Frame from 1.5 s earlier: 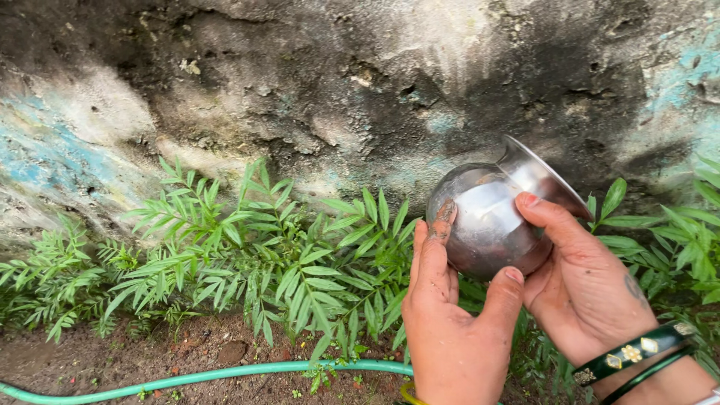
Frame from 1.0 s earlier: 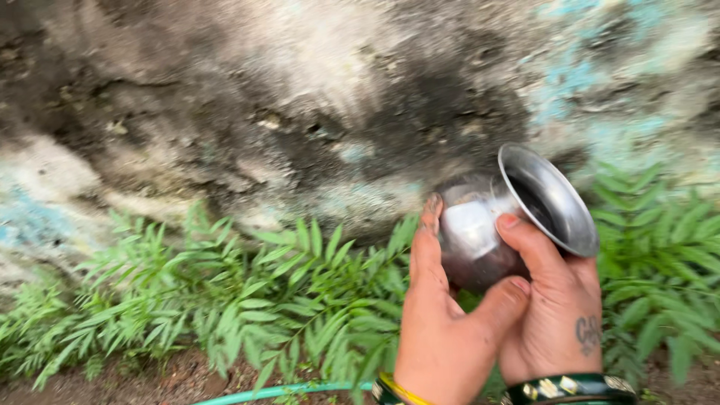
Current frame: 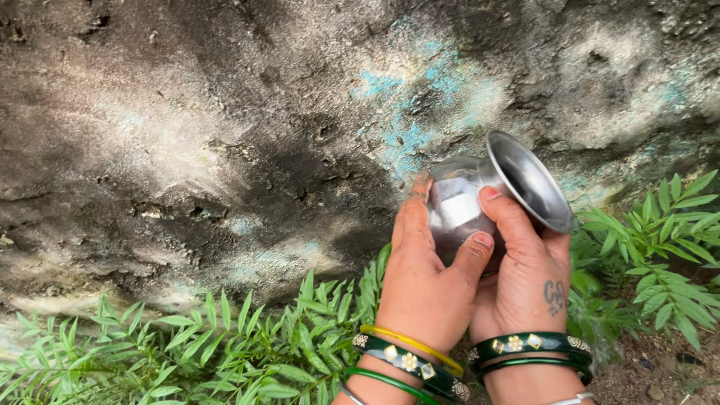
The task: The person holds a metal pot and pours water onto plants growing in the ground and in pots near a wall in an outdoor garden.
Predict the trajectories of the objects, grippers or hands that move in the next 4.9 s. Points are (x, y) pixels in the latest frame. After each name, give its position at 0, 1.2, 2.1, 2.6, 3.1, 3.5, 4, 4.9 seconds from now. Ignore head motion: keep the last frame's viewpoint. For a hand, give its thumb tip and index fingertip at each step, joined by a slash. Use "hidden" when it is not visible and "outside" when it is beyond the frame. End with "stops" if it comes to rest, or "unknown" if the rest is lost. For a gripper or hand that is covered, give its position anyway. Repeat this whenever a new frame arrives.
stainless steel water pot: (486, 202) (483, 197) (482, 194) (510, 163) (511, 152) (517, 151) (518, 155) (513, 152)
left hand: (483, 241)/(424, 180) (493, 240)/(441, 161) (513, 234)/(445, 152) (550, 197)/(442, 136) (557, 180)/(447, 140) (554, 179)/(452, 143) (560, 184)/(442, 151) (566, 178)/(444, 145)
right hand: (490, 197)/(514, 176) (484, 186)/(517, 163) (502, 172)/(501, 166) (531, 139)/(531, 126) (531, 124)/(527, 123) (534, 125)/(524, 118) (539, 114)/(512, 117) (532, 114)/(516, 109)

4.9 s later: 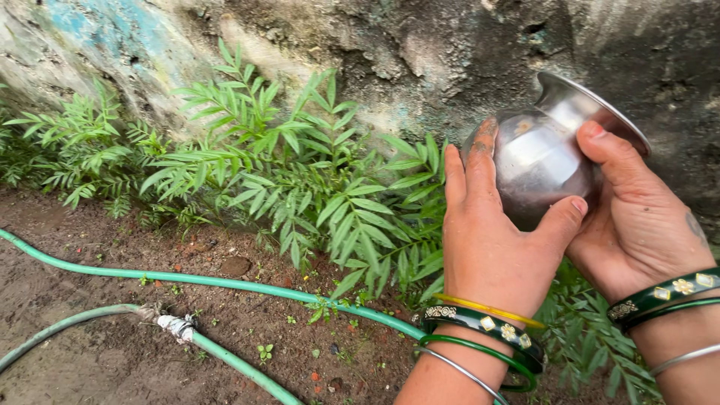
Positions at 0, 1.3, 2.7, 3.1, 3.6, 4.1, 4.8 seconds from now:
stainless steel water pot: (546, 160) (527, 149) (536, 170) (543, 173) (555, 175) (557, 175) (547, 175)
left hand: (585, 208)/(484, 120) (567, 187)/(437, 136) (565, 201)/(455, 152) (565, 209)/(462, 147) (580, 209)/(475, 146) (573, 223)/(482, 150) (570, 212)/(470, 141)
right hand: (586, 131)/(572, 119) (580, 120)/(565, 115) (572, 146)/(561, 141) (586, 148)/(564, 141) (595, 150)/(583, 147) (597, 149)/(581, 145) (589, 149)/(558, 142)

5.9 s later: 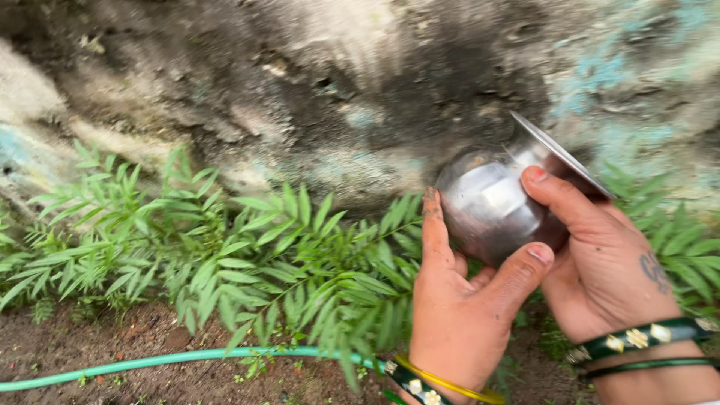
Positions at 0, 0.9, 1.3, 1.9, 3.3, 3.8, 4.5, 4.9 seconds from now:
stainless steel water pot: (509, 199) (505, 182) (510, 175) (521, 182) (554, 180) (583, 183) (534, 172) (530, 166)
left hand: (540, 254)/(441, 188) (529, 227)/(442, 153) (522, 220)/(436, 149) (532, 235)/(448, 132) (557, 254)/(514, 131) (584, 255)/(545, 140) (549, 240)/(485, 130) (552, 232)/(483, 130)
right hand: (534, 175)/(525, 164) (537, 160)/(540, 152) (541, 162)/(548, 151) (550, 161)/(551, 157) (579, 166)/(596, 158) (615, 168)/(629, 161) (574, 156)/(554, 149) (568, 149)/(547, 147)

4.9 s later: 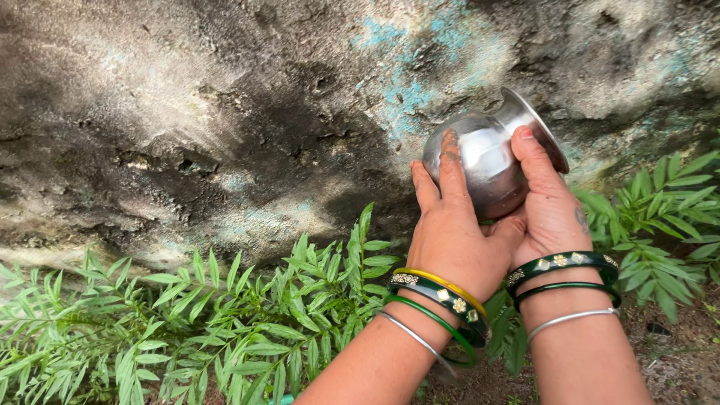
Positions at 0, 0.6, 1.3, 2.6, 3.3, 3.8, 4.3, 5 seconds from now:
stainless steel water pot: (489, 158) (489, 140) (486, 116) (507, 203) outside hidden hidden hidden
left hand: (521, 222)/(434, 133) (516, 194)/(427, 114) (520, 172)/(438, 115) (581, 319)/(433, 292) unknown
right hand: (523, 133)/(507, 133) (524, 110)/(516, 108) (523, 83)/(486, 93) (552, 186)/(536, 190) outside unknown

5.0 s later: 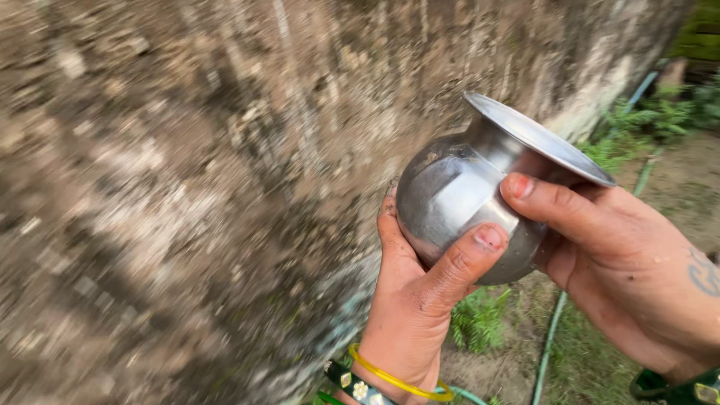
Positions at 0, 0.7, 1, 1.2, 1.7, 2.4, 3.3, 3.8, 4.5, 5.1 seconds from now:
stainless steel water pot: (484, 194) (647, 148) (696, 99) (717, 87) (709, 78) (704, 54) (709, 31) (719, 41) (698, 51) (647, 105)
left hand: (490, 234)/(429, 173) (694, 178)/(582, 138) outside/(633, 94) outside/(654, 86) outside/(648, 67) outside/(627, 62) outside/(643, 34) outside/(647, 41) outside/(622, 60) (673, 119)/(572, 128)
right hand: (519, 181)/(482, 159) (694, 134)/(634, 130) outside/(679, 92) outside/(694, 86) outside/(691, 71) outside/(679, 52) outside/(692, 36) outside/(702, 45) (719, 41)/(672, 43) (653, 85)/(613, 78)

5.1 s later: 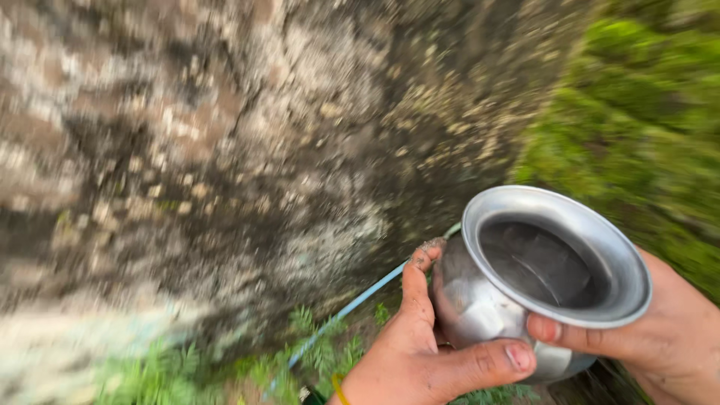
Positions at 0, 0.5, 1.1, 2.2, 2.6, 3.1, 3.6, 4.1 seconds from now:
stainless steel water pot: (529, 287) (313, 298) (200, 319) (234, 329) (231, 324) (237, 318) (261, 321) (271, 331)
left hand: (512, 347)/(441, 251) (289, 347)/(269, 278) (129, 342)/(150, 316) (215, 338)/(221, 332) (211, 336)/(202, 328) (258, 336)/(256, 317) (237, 323)/(244, 314) (265, 322)/(268, 306)
right hand: (543, 264)/(528, 209) (338, 291)/(335, 249) (222, 318)/(226, 290) (215, 349)/(226, 311) (225, 347)/(238, 305) (248, 345)/(238, 292) (245, 335)/(268, 303) (252, 330)/(259, 318)

